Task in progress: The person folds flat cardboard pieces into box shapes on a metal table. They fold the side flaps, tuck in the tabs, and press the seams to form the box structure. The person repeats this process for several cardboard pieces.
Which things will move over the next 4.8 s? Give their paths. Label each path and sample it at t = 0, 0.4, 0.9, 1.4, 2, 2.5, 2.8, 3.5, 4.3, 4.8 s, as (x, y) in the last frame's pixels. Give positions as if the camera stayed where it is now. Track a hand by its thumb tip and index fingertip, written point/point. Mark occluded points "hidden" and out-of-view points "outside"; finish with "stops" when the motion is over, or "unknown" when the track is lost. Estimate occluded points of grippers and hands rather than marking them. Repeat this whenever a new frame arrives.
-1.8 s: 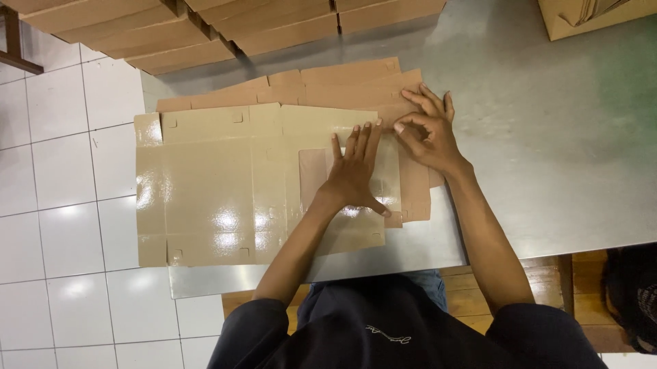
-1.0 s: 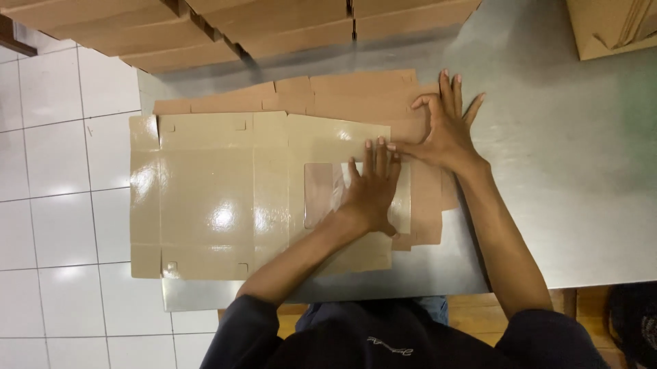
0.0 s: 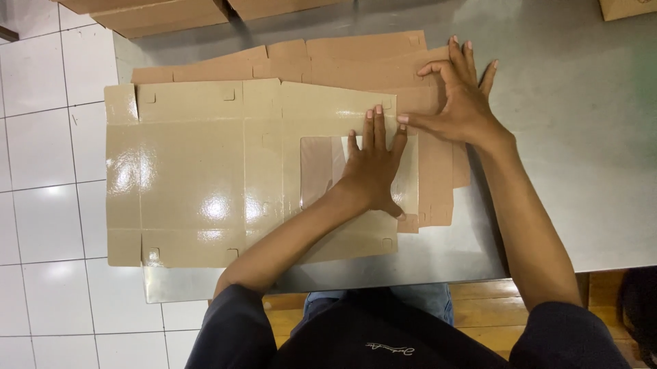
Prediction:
glossy tan cardboard box blank with window: (261, 174) (260, 175) (260, 174) (261, 174) (259, 174) (256, 178) (256, 182) (251, 182) (244, 178) (264, 173)
left hand: (399, 222)/(403, 123) (398, 221)/(401, 125) (399, 222)/(401, 126) (399, 222)/(401, 123) (418, 186)/(400, 122) (399, 117)/(410, 111) (394, 114)/(402, 109) (384, 119)/(397, 68) (375, 186)/(387, 110) (398, 219)/(408, 117)
right hand: (401, 120)/(419, 82) (398, 119)/(418, 82) (417, 115)/(417, 82) (399, 120)/(420, 80) (427, 101)/(425, 78) (419, 218)/(428, 189) (396, 233)/(413, 217) (379, 254)/(375, 210) (378, 224)/(383, 162) (387, 226)/(386, 119)

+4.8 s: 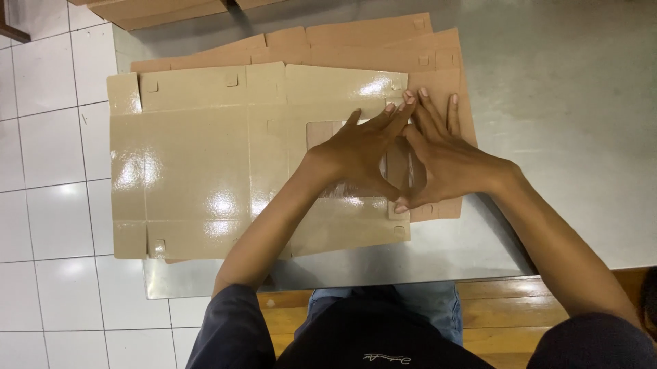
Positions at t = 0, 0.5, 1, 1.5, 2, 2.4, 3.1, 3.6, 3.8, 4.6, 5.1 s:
glossy tan cardboard box blank with window: (264, 162) (265, 165) (261, 166) (261, 165) (260, 165) (256, 157) (250, 143) (251, 146) (255, 143) (276, 145) (275, 144)
left hand: (404, 210)/(414, 103) (388, 208)/(411, 111) (384, 203)/(390, 122) (384, 202)/(391, 134) (383, 198)/(389, 137) (383, 200)/(390, 136) (384, 189)/(395, 120) (392, 189)/(397, 122) (376, 193)/(392, 131) (392, 223)/(416, 141) (392, 224)/(407, 161)
right hand: (393, 217)/(391, 105) (391, 218)/(393, 108) (393, 220)/(380, 133) (377, 218)/(381, 129) (392, 225)/(381, 138) (377, 225)/(384, 130) (370, 219)/(379, 126) (372, 215)/(379, 126) (400, 211)/(387, 152) (427, 125)/(421, 82) (407, 120)/(416, 76)

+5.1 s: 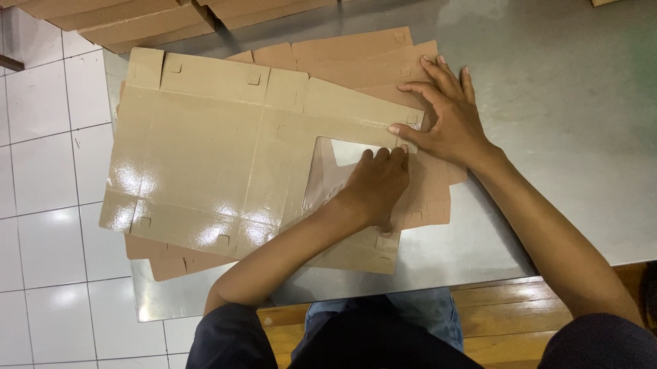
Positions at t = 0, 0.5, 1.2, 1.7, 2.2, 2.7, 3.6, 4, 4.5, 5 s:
glossy tan cardboard box blank with window: (265, 161) (266, 161) (265, 162) (263, 164) (262, 165) (262, 166) (264, 177) (269, 177) (275, 172) (277, 173)
left hand: (385, 235)/(396, 171) (385, 236)/(403, 144) (384, 238)/(403, 147) (379, 236)/(402, 150) (377, 229)/(402, 151) (378, 233)/(401, 148) (416, 256)/(384, 225) (422, 268)/(422, 231) (427, 270)/(435, 228) (428, 247)/(431, 238)
right hand: (392, 131)/(398, 89) (417, 136)/(403, 95) (393, 133)/(398, 92) (414, 139)/(405, 98) (397, 137)/(397, 96) (409, 139)/(402, 98) (423, 131)/(419, 129) (418, 125)/(417, 111) (444, 118)/(438, 98) (432, 113)/(425, 104)

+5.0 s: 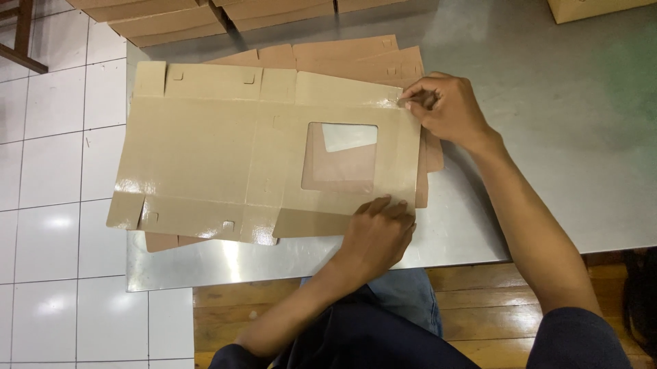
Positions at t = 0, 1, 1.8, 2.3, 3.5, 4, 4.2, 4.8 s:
glossy tan cardboard box blank with window: (269, 153) (265, 159) (281, 146) (281, 141) (280, 138) (275, 138) stops
left hand: (406, 229)/(409, 222) (402, 216)/(412, 211) (433, 187)/(432, 168) (380, 178)/(386, 170) (372, 155)/(355, 94) stops
right hand: (411, 106)/(405, 98) (402, 104)/(395, 100) (412, 97)/(414, 58) (412, 98)/(397, 85) (397, 164)/(412, 67) (357, 172)/(384, 67) (335, 178)/(355, 72) (339, 174)/(349, 93)

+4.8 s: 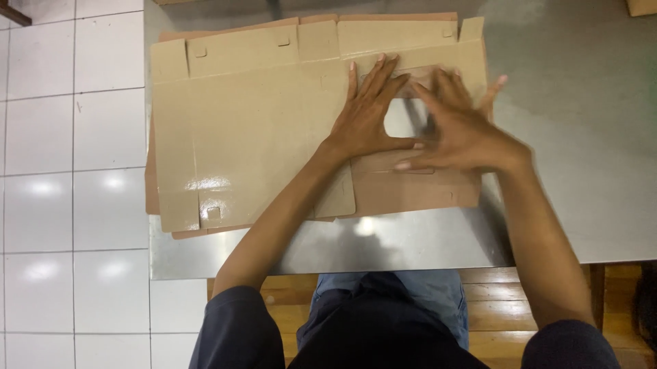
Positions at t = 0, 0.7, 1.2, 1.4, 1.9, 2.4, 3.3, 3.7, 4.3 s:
glossy tan cardboard box blank with window: (317, 120) (317, 119) (319, 121) (320, 120) (319, 122) (320, 125) (305, 145) (302, 149) (309, 147)
left hand: (422, 147)/(409, 75) (425, 148)/(410, 75) (395, 133)/(405, 78) (392, 130)/(405, 76) (421, 149)/(410, 80) (426, 148)/(410, 75) (402, 158)/(398, 94) (403, 120)/(395, 68) (404, 150)/(403, 116)
right hand: (396, 168)/(409, 77) (426, 162)/(482, 58) (364, 172)/(398, 69) (360, 169)/(398, 70) (452, 158)/(487, 64) (436, 164)/(481, 66) (422, 131)/(419, 106) (454, 89)/(450, 82) (460, 88)/(451, 81)

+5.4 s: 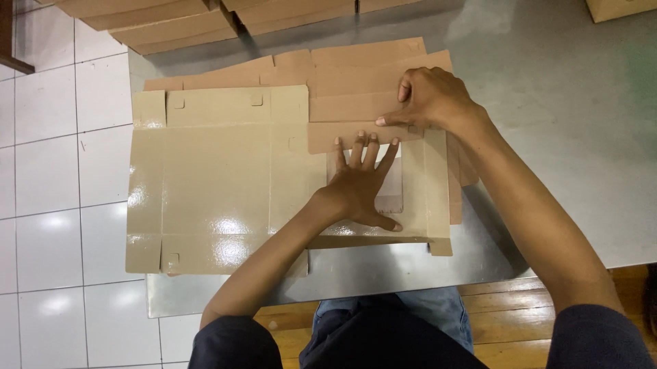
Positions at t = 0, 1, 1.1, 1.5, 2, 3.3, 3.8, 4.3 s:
left hand: (396, 233)/(395, 145) (393, 236)/(395, 141) (393, 236)/(396, 144) (408, 224)/(395, 141) (411, 210)/(396, 139) (405, 218)/(393, 153) (402, 213)/(394, 139) (400, 214)/(394, 139)
right hand: (385, 123)/(401, 105) (319, 126)/(360, 91) (311, 127)/(358, 94) (314, 110)/(346, 104) (417, 121)/(467, 47) (299, 131)/(332, 44) (366, 124)/(395, 48) (401, 127)/(441, 52)

